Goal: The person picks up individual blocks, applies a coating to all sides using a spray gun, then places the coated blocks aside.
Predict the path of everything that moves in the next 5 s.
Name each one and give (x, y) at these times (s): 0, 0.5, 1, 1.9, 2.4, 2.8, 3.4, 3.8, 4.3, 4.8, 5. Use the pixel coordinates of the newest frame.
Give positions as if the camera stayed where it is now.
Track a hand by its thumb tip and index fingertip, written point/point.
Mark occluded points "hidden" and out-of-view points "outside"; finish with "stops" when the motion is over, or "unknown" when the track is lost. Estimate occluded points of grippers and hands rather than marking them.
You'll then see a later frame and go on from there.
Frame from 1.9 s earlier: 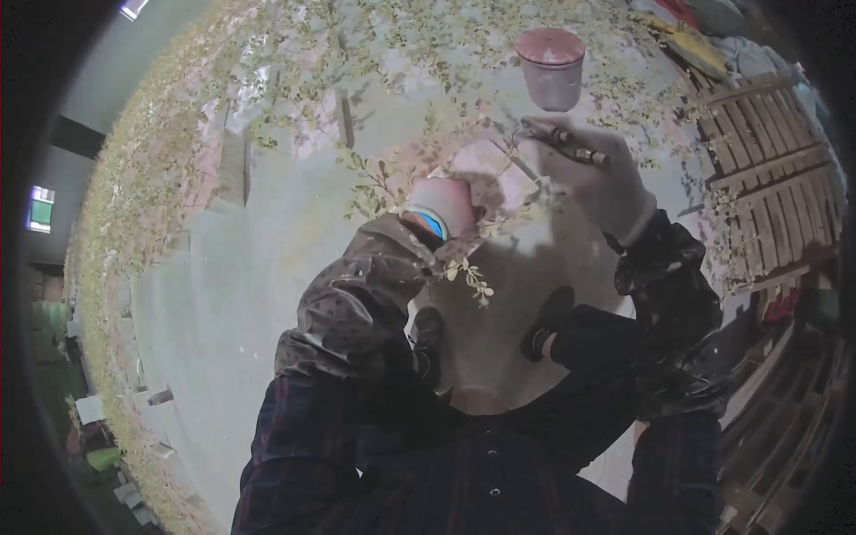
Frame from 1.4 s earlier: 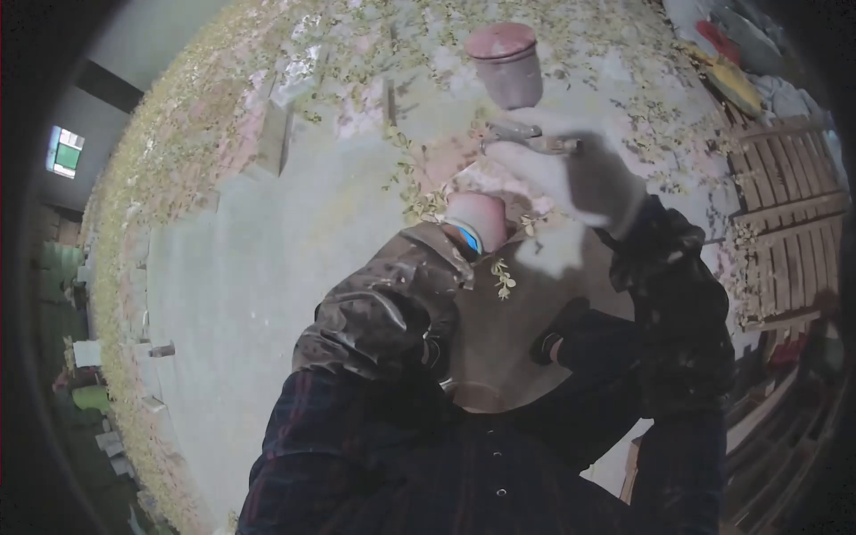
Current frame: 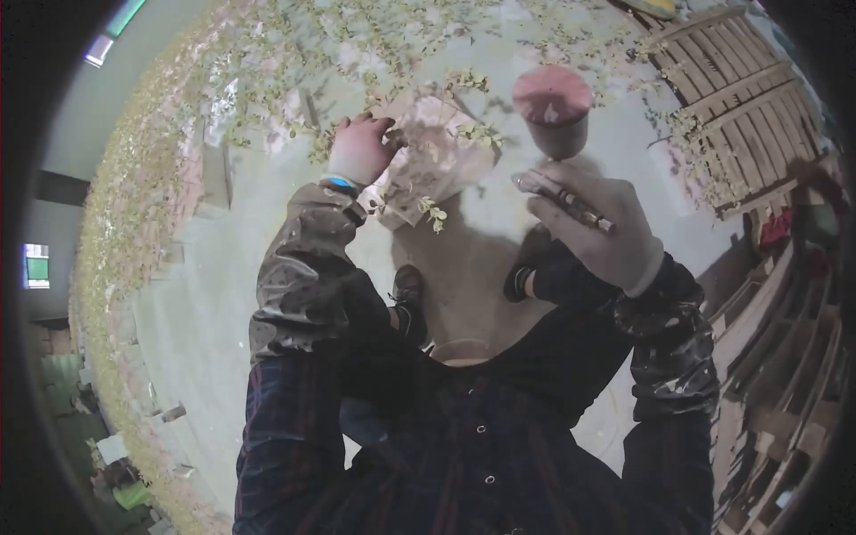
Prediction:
spray gun with pink paint cup: (555, 177) (557, 166) (466, 65) (358, 46) (378, 68) (408, 107) (392, 130) (420, 131) (513, 187) (516, 193) (517, 184)
left hand: (399, 138)/(392, 128) (389, 183)/(380, 171) (453, 153)/(434, 134) (443, 157)/(429, 149) (417, 157)/(403, 164) (349, 191)/(318, 169) (358, 208)/(320, 180) (362, 212)/(323, 184) (376, 235)/(361, 229) (375, 239)/(367, 242) (378, 232)/(369, 235)
right hand: (545, 208)/(536, 180) (544, 197)/(532, 158) (446, 104)/(449, 104) (344, 76)/(360, 67) (364, 106)/(361, 81) (410, 146)/(383, 129) (424, 189)/(386, 152) (405, 168)/(407, 149) (523, 214)/(504, 191) (534, 216)/(516, 194) (528, 204)/(521, 203)

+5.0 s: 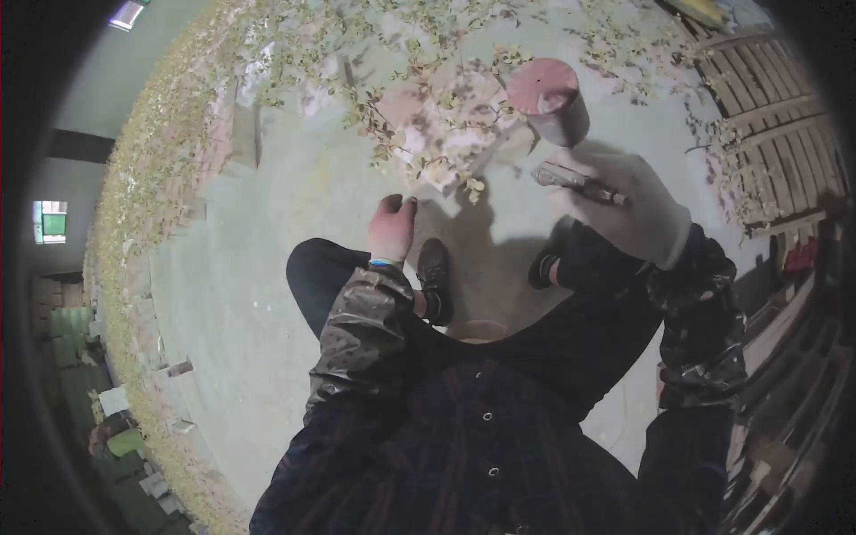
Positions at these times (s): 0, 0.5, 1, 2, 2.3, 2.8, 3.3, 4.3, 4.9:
spray gun with pink paint cup: (564, 160) (586, 87) (611, 68) (654, 123) (617, 126) (597, 89) (575, 40) (742, 147) (715, 243)
foam block with leafy sprigs: (449, 134) (457, 122) (434, 113) hidden hidden hidden hidden hidden hidden
left hand: (411, 199)/(400, 202) (419, 181)/(413, 168) (362, 160)/(366, 160) (440, 330)/(430, 324) (522, 283)/(512, 276) (436, 175)/(428, 181) (436, 104)/(432, 114) (424, 32)/(422, 46) (676, 120)/(669, 119)
right hand: (574, 184)/(567, 181) (572, 110)/(565, 81) (590, 88)/(593, 63) (646, 124)/(626, 146) (603, 154)/(598, 143) (589, 113)/(587, 92) (571, 48)/(568, 36) (727, 141)/(731, 141) (711, 232)/(713, 235)

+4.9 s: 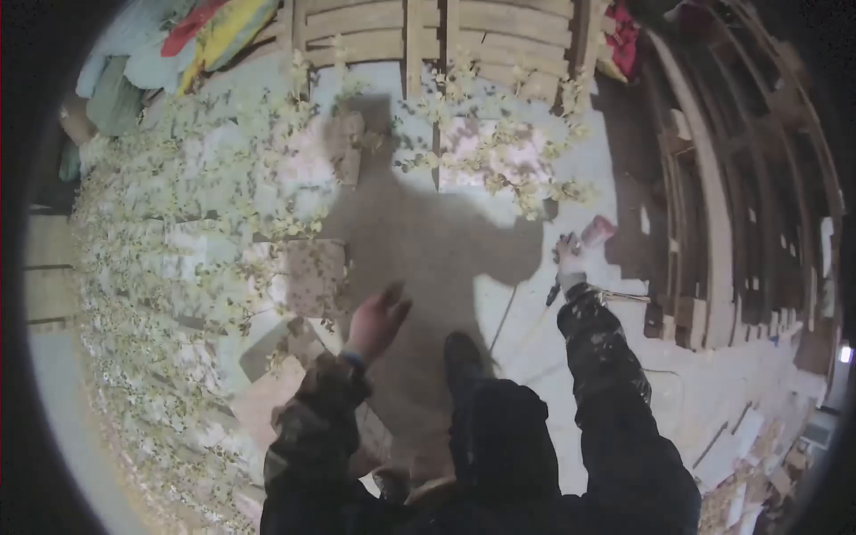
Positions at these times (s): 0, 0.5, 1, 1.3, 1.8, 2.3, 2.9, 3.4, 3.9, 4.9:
spray gun with pink paint cup: (578, 243) (561, 249) (520, 261) (461, 278) (171, 465) outside (193, 511) (190, 517) outside outside
foam block with leafy sprigs: (495, 152) (486, 155) (477, 219) (320, 302) (297, 451) (296, 443) (294, 439) (292, 455) (294, 462) (294, 475)
left hand: (405, 301)/(396, 291) (447, 191)/(432, 183) (421, 255)/(421, 251) (299, 401)/(292, 365) (319, 493)/(308, 491) (325, 496)/(321, 491) (318, 500)/(323, 506) (329, 519)/(317, 512) (323, 520)/(316, 514) (322, 527)/(317, 519)
right hand: (562, 242)/(567, 236) (565, 195)/(548, 198) (544, 302)/(544, 298) (497, 333)/(483, 325) (190, 481)/(169, 454) outside (215, 527)/(209, 515) (212, 533)/(194, 511) outside outside

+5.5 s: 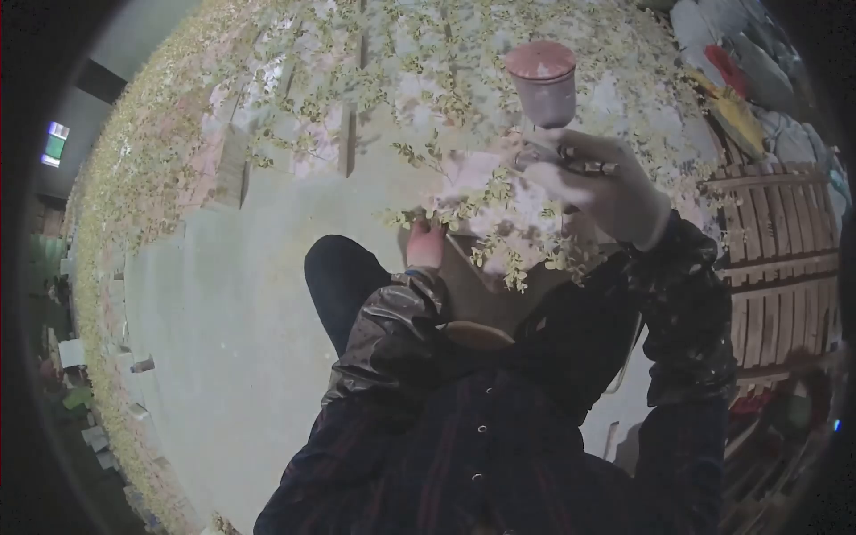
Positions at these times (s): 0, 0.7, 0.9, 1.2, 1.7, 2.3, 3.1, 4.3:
spray gun with pink paint cup: (552, 140) (641, 206) (635, 210) (629, 213) (692, 238) (695, 268) (695, 273) (614, 263)
left hand: (439, 225)/(429, 223) (515, 189)/(503, 164) (491, 162)/(489, 168) (476, 163)/(477, 174) (485, 173)/(482, 174) (526, 194)/(518, 173) (564, 312)/(585, 288) (457, 275)/(460, 261)
right hand: (556, 170)/(536, 147) (623, 232)/(612, 209) (616, 238)/(611, 212) (605, 238)/(604, 210) (671, 258)/(672, 222) (676, 288)/(679, 259) (679, 296)/(676, 271) (602, 297)/(597, 272)

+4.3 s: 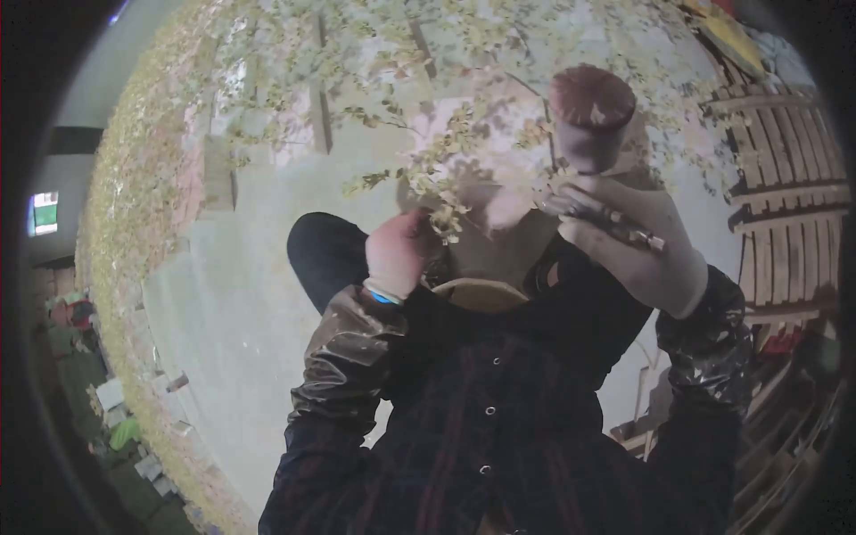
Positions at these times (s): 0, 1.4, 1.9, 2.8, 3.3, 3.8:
spray gun with pink paint cup: (588, 187) (468, 162) (565, 91) (556, 47) (554, 36) (705, 103)
foam block with leafy sprigs: (475, 144) (475, 144) (475, 144) (470, 132) (213, 370) hidden
left hand: (429, 231)/(431, 215) (384, 238)/(393, 222) (402, 250)/(393, 247) (385, 165)/(376, 163) (250, 311)/(250, 308) (293, 328)/(299, 328)
right hand: (579, 232)/(569, 201) (457, 212)/(439, 179) (550, 138)/(524, 97) (620, 133)/(609, 110) (575, 35)/(568, 43) (679, 119)/(677, 101)

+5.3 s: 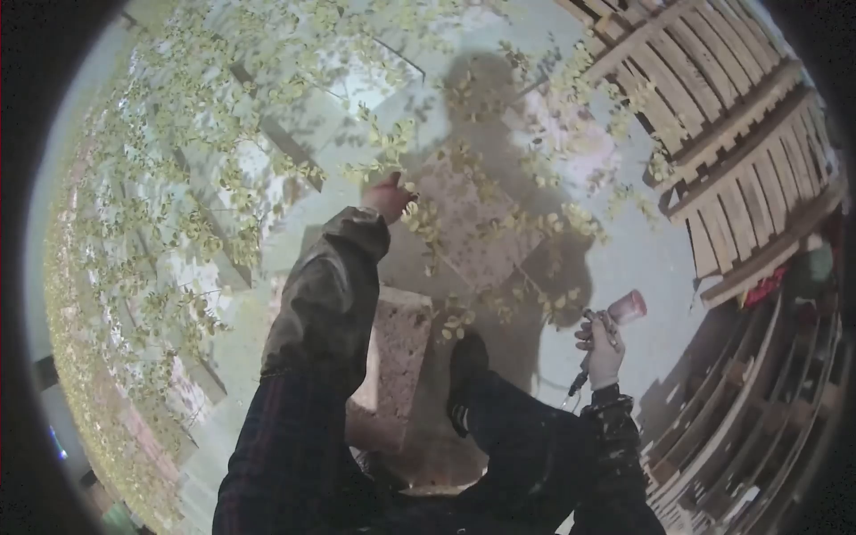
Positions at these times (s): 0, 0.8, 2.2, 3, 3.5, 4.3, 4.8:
spray gun with pink paint cup: (602, 324) hidden outside outside (198, 533) hidden outside
foam block with leafy sprigs: (468, 221) (473, 249) (298, 464) (303, 436) (289, 471) (279, 522) (284, 496)
left hand: (403, 199)/(409, 183) (426, 266)/(421, 263) (334, 446)/(355, 442) (330, 414)/(322, 401) (313, 438)/(292, 419) (311, 446)/(306, 429) (302, 437)/(294, 433)
right hand: (596, 316)/(596, 312) (554, 312)/(553, 312) outside outside outside outside outside

